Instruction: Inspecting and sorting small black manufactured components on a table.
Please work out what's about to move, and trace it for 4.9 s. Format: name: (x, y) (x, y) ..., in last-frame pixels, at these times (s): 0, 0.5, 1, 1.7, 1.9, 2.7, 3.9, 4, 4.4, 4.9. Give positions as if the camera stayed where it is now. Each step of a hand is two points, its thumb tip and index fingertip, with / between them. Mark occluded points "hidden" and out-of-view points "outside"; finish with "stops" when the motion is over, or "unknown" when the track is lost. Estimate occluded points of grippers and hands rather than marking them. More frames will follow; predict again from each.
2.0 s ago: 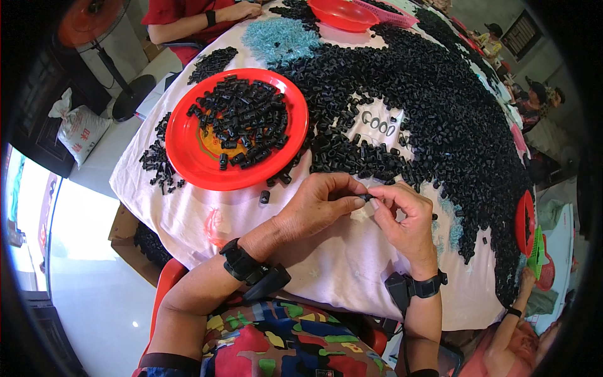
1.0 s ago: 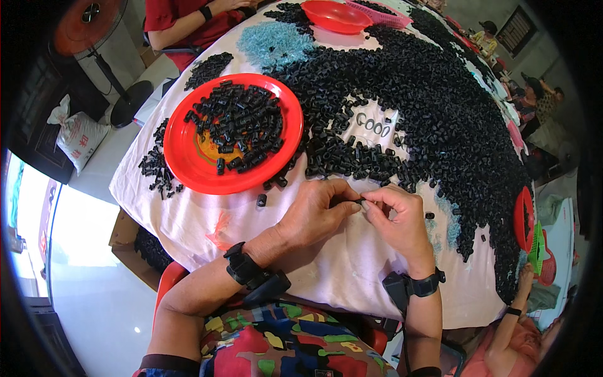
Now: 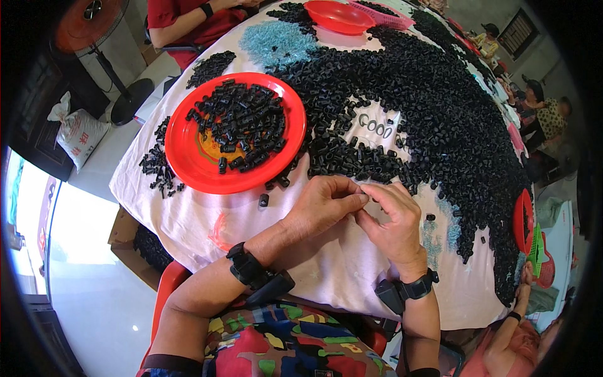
left hand: (365, 199)/(365, 202) (365, 196)/(370, 202) (364, 202)/(376, 214) (364, 202)/(373, 205) (362, 203)/(368, 203) (362, 201)/(365, 202) (356, 202)/(358, 205) (357, 203)/(359, 205) (361, 197)/(362, 201) (361, 192)/(367, 193)
right hand: (361, 210)/(364, 184) (355, 207)/(359, 179) (362, 209)/(363, 183) (376, 202)/(366, 187) (377, 201)/(366, 185) (375, 200)/(369, 186) (368, 201)/(367, 192) (368, 201)/(368, 192) (371, 197)/(368, 187) (381, 193)/(380, 186)

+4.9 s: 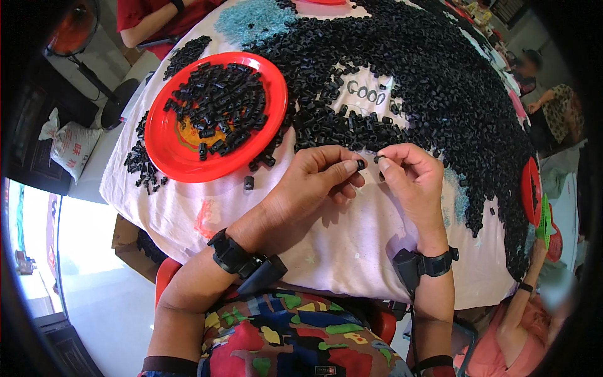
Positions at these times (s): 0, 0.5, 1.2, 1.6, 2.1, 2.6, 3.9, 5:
left hand: (355, 164)/(363, 165) (351, 157)/(363, 159) (359, 171)/(364, 165) (358, 180)/(359, 179) (353, 169)/(355, 165) (360, 163)/(363, 170) (356, 179)/(369, 177) (356, 165)/(371, 181)
right hand: (379, 164)/(377, 157) (371, 172)/(368, 162) (370, 171)/(366, 158) (369, 178)/(368, 169) (360, 174)/(359, 156) (350, 182)/(354, 154) stops

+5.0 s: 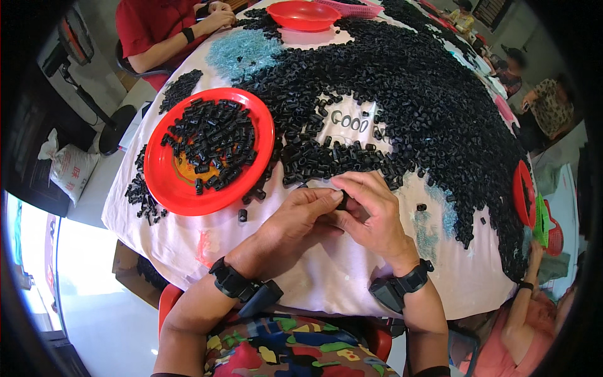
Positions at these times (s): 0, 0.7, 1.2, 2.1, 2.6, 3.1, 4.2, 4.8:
left hand: (340, 194)/(355, 208) (338, 200)/(352, 210) (338, 197)/(348, 208) (339, 195)/(346, 192) (339, 200)/(340, 199) (337, 204)/(339, 203) (338, 201)/(341, 201) (334, 200)/(335, 200)
right hand: (340, 210)/(338, 180) (339, 210)/(335, 186) (345, 200)/(338, 186) (355, 195)/(350, 182) (354, 196)/(350, 186) (352, 199)/(349, 191) (352, 199)/(350, 190) (346, 200)/(345, 191)

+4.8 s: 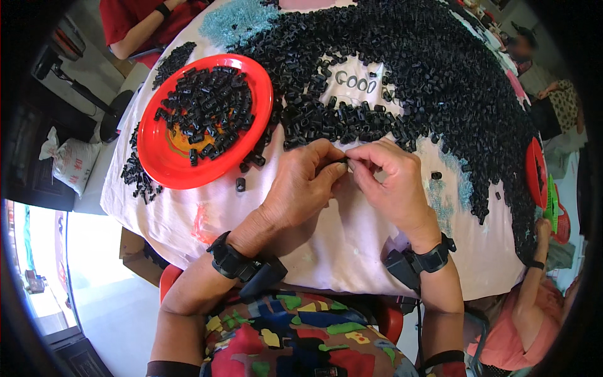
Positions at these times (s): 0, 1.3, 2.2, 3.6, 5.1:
left hand: (340, 167)/(342, 167) (344, 158)/(359, 170) (343, 154)/(358, 165) outside outside
right hand: (354, 167)/(353, 157) (351, 171)/(349, 144) (352, 168)/(347, 142) (436, 162)/(439, 167) (413, 150)/(411, 140)

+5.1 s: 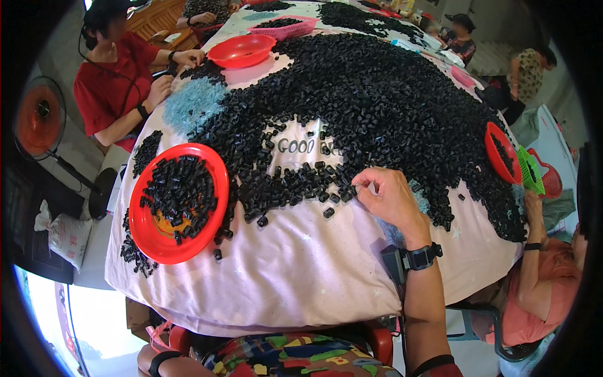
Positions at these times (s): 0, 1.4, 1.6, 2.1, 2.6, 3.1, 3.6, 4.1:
small black plastic component: (329, 213) (282, 214) (291, 219) (311, 243) (306, 220) stops
right hand: (360, 190)/(357, 182) (321, 219)/(319, 214) (316, 220)/(314, 214) (315, 209)/(311, 206) (306, 229)/(302, 224) (307, 228)/(301, 221) (307, 226)/(298, 220) (306, 227)/(293, 218)

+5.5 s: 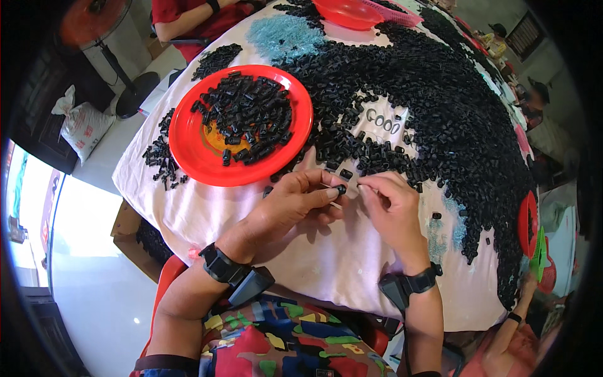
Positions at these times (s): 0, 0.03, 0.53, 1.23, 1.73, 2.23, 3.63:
small black plastic component: (340, 189) (343, 190) (350, 197) (351, 197) (353, 201) (354, 202) (360, 198)
left hand: (335, 190)/(341, 190) (335, 191)/(341, 190) (348, 199)/(351, 199) (349, 200)/(352, 198) (352, 205)/(353, 202) (350, 208)/(350, 207) (358, 197)/(371, 215)
right hand: (363, 191)/(362, 181) (364, 192)/(362, 181) (361, 199)/(354, 183) (362, 202)/(357, 190) (361, 206)/(361, 196) (363, 206)/(362, 200) (354, 208)/(358, 183)

